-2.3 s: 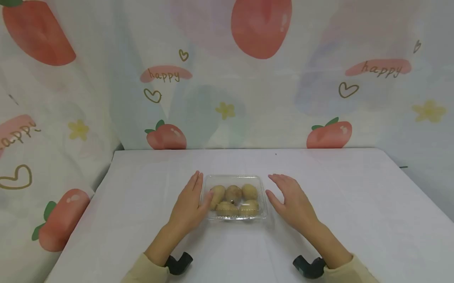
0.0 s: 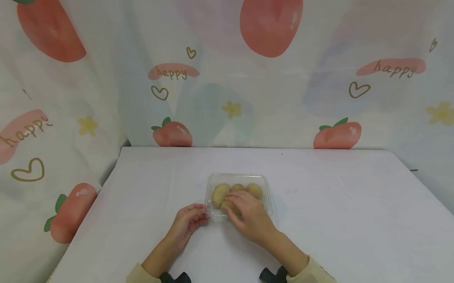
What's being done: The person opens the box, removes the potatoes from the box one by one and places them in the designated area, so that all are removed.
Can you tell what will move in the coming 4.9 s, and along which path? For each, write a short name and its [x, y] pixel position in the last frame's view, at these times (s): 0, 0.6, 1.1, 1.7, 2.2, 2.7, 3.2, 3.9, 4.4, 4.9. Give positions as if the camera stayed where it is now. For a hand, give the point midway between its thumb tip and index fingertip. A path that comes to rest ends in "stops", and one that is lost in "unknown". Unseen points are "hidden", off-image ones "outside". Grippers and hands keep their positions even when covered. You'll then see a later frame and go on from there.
right hand: [234, 204] [226, 206] [223, 208] [222, 207] [222, 207] [222, 207] [222, 207] [222, 205] [232, 204] [248, 204]

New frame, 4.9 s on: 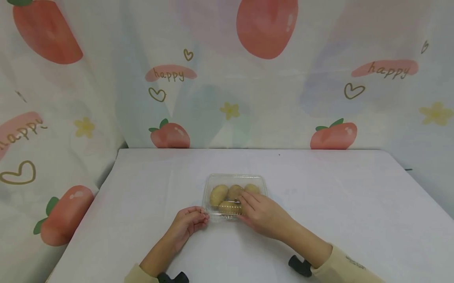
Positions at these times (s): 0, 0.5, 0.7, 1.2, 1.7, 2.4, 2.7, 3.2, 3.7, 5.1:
left hand: [213, 214] [213, 213] [213, 214] [219, 223] [252, 225] [264, 219] stops
right hand: [246, 205] [258, 207] [262, 207] [264, 208] [265, 208] [264, 209] [265, 209] [267, 209] [267, 209] [267, 200]

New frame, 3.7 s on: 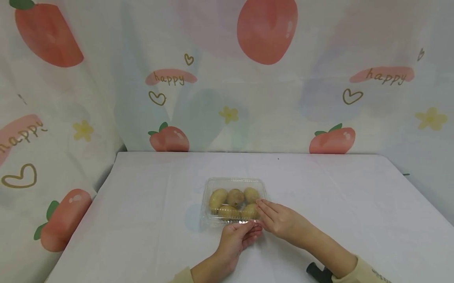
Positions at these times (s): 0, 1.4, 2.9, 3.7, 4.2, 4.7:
right hand: [267, 213] [267, 204] [262, 156] [262, 171] [262, 171] [266, 172]

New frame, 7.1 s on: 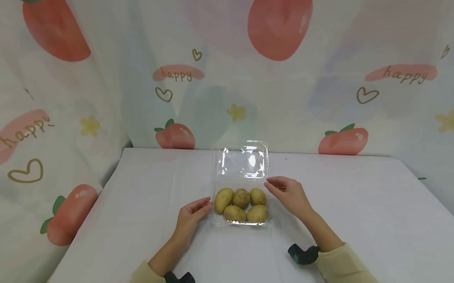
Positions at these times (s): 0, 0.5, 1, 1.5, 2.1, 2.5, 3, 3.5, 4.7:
small yellow potato: [258, 214] [258, 214] [258, 214] [257, 214] [257, 214] [257, 215] [256, 214] [255, 212] [252, 203]
right hand: [274, 183] [263, 198] [265, 210] [265, 214] [267, 216] [266, 217] [266, 216] [265, 215] [258, 208]

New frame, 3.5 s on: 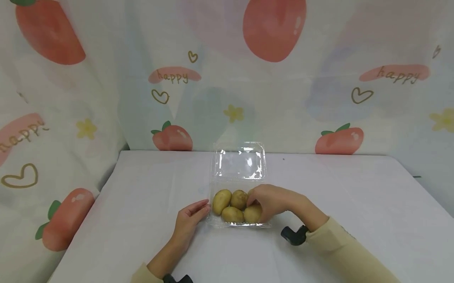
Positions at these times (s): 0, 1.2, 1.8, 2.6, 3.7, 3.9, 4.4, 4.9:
small yellow potato: [253, 213] [250, 204] [256, 201] [269, 193] [282, 187] [283, 187] [282, 190] [282, 191]
right hand: [263, 216] [256, 208] [261, 202] [275, 194] [289, 189] [290, 190] [290, 193] [289, 194]

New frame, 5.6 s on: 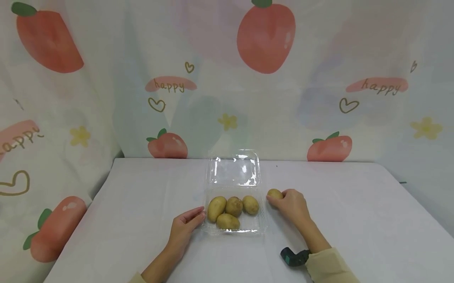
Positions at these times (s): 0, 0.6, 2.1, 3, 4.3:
right hand: [283, 198] [281, 198] [286, 191] [262, 194] [257, 204]

